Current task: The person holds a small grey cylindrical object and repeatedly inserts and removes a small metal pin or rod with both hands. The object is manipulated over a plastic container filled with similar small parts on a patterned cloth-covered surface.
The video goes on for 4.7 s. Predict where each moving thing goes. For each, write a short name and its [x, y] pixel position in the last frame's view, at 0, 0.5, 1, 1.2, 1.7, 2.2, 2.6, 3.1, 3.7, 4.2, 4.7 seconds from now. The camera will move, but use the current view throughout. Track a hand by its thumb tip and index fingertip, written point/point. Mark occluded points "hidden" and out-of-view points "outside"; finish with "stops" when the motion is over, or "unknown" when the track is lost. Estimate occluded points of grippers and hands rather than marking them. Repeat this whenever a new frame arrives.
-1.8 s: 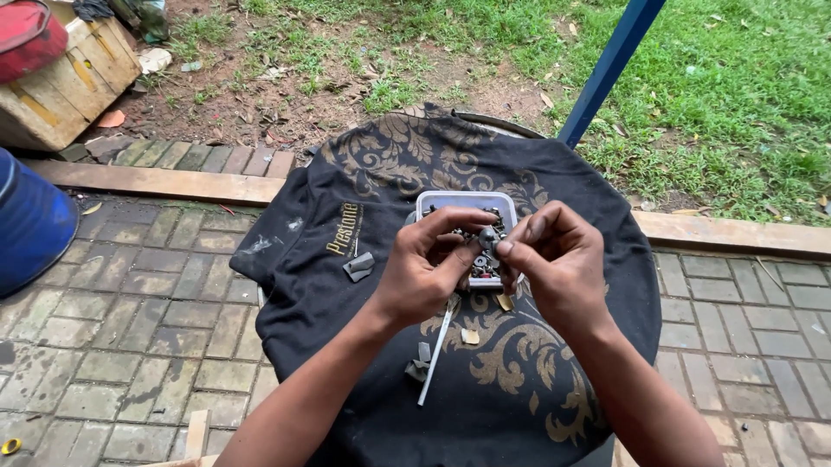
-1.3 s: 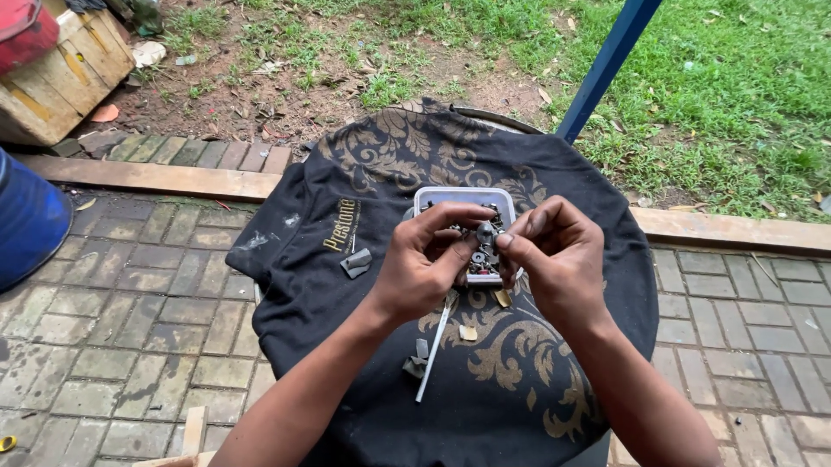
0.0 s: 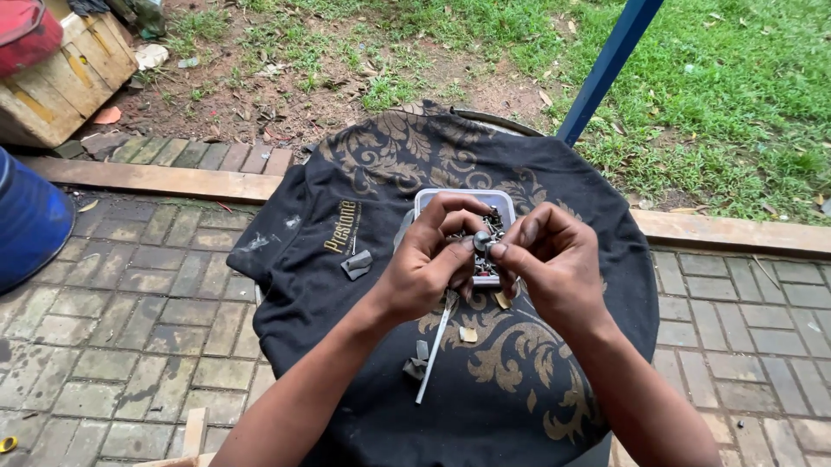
left hand: [467, 237]/[484, 206] [465, 235]/[481, 214] [466, 235]/[482, 221] [466, 235]/[481, 222] [468, 236]/[485, 225] [471, 237]/[489, 225] [468, 237]/[486, 224] [470, 240]/[488, 227] [469, 243]/[487, 228] [475, 243]/[483, 225] [480, 248]/[473, 223]

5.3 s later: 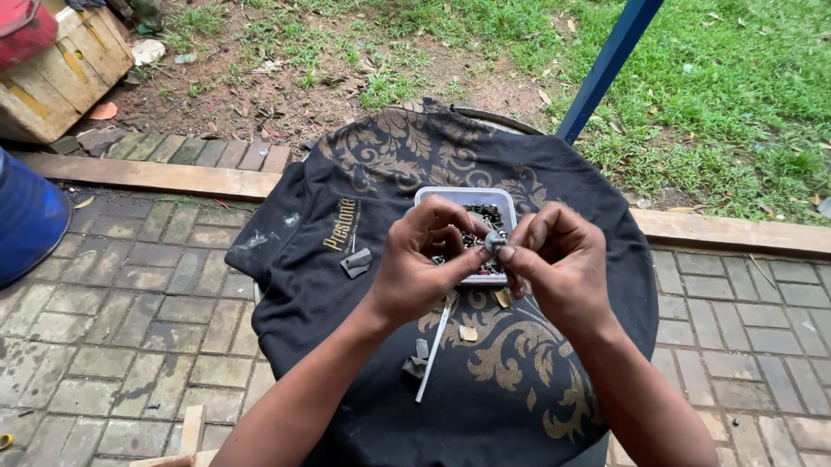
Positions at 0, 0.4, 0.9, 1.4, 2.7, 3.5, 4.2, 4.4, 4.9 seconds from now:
small grey cylindrical part: [495, 243] [491, 246] [488, 248] [486, 252] [493, 250] [495, 255] [490, 257] stops
left hand: [485, 248]/[470, 231] [484, 251]/[467, 231] [479, 255]/[467, 233] [479, 259]/[469, 232] [476, 253]/[487, 240] [467, 245]/[490, 243] [474, 255]/[493, 240] [471, 249]/[493, 240] [470, 249]/[493, 244]

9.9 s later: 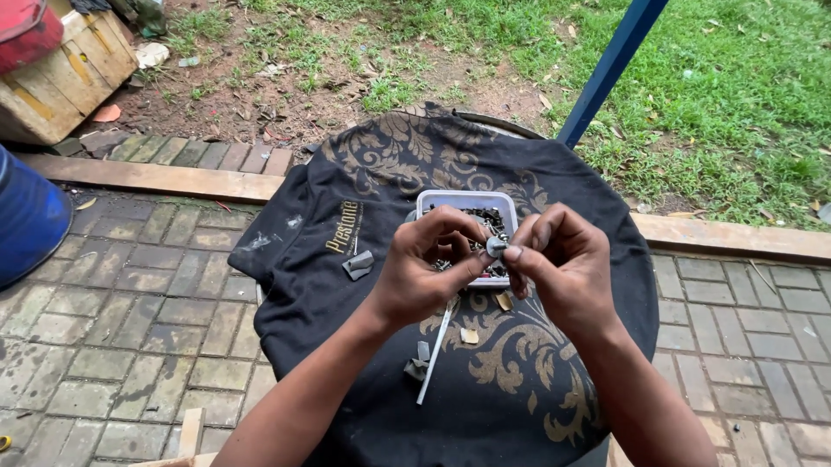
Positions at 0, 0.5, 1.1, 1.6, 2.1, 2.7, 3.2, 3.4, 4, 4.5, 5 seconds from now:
small grey cylindrical part: [496, 246] [496, 251] [494, 250] [491, 251] [492, 252] [489, 255] [490, 255] [491, 256] [489, 265] [489, 256] [494, 248]
left hand: [485, 256]/[482, 243] [485, 259]/[495, 242] [475, 245]/[499, 237] [472, 241]/[495, 236] [474, 241]/[494, 238] [475, 244]/[494, 241] [473, 243]/[494, 241] [475, 243]/[495, 240] [474, 244]/[489, 238] [476, 240]/[489, 237] [478, 247]/[476, 234]
right hand: [505, 249]/[538, 256] [507, 248]/[538, 255] [498, 255]/[529, 261] [495, 258]/[527, 262] [497, 258]/[527, 262] [499, 247]/[530, 254] [497, 251]/[527, 256] [498, 250]/[529, 256] [493, 263]/[526, 266] [494, 265]/[526, 266] [500, 251]/[530, 259]

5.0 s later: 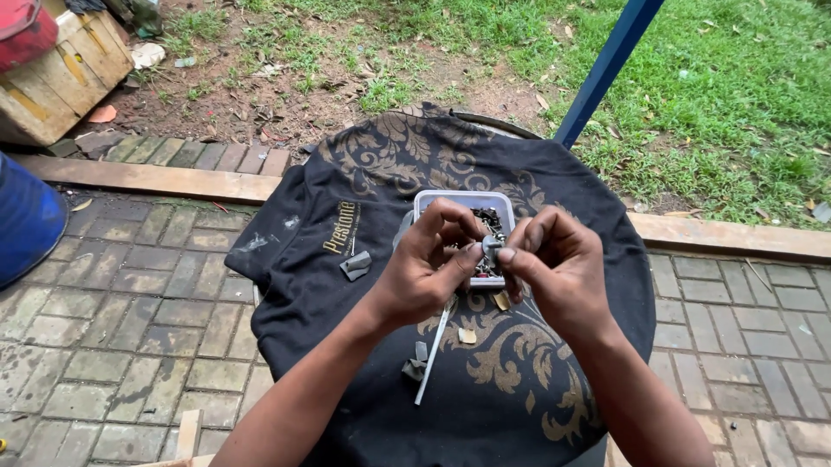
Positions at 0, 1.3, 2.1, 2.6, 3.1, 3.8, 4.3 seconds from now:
left hand: [476, 247]/[474, 235] [486, 262]/[479, 243] [476, 242]/[493, 230] [481, 258]/[491, 232] [482, 259]/[496, 227] [477, 248]/[495, 231] [468, 244]/[497, 237]

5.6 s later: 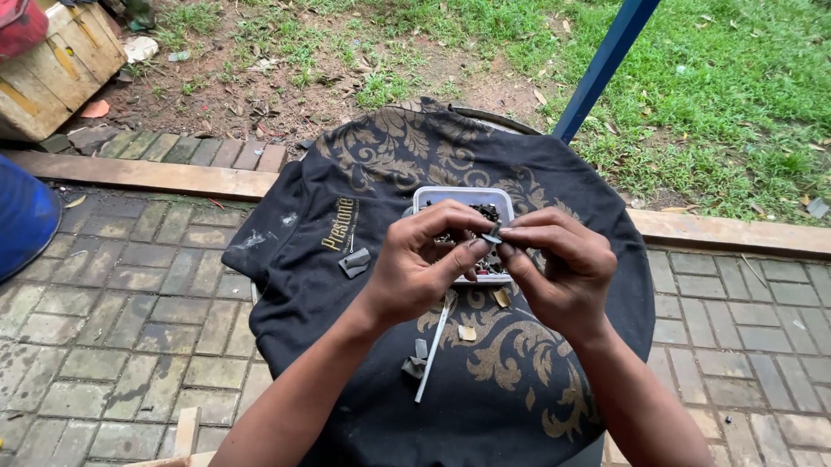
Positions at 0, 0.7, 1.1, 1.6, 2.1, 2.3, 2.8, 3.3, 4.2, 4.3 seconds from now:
left hand: [484, 241]/[495, 226] [478, 238]/[484, 231] [479, 235]/[491, 225] [469, 233]/[479, 221] [477, 239]/[489, 216] [483, 247]/[499, 225] [477, 262]/[489, 241] [482, 259]/[496, 240] [479, 249]/[490, 231] [479, 249]/[491, 235]
right hand: [502, 241]/[504, 233] [508, 238]/[498, 238] [504, 237]/[494, 236] [491, 244]/[496, 236] [494, 240]/[496, 232] [500, 240]/[501, 234] [498, 252]/[498, 247] [501, 256]/[502, 252] [503, 252]/[505, 248] [499, 261]/[503, 257]

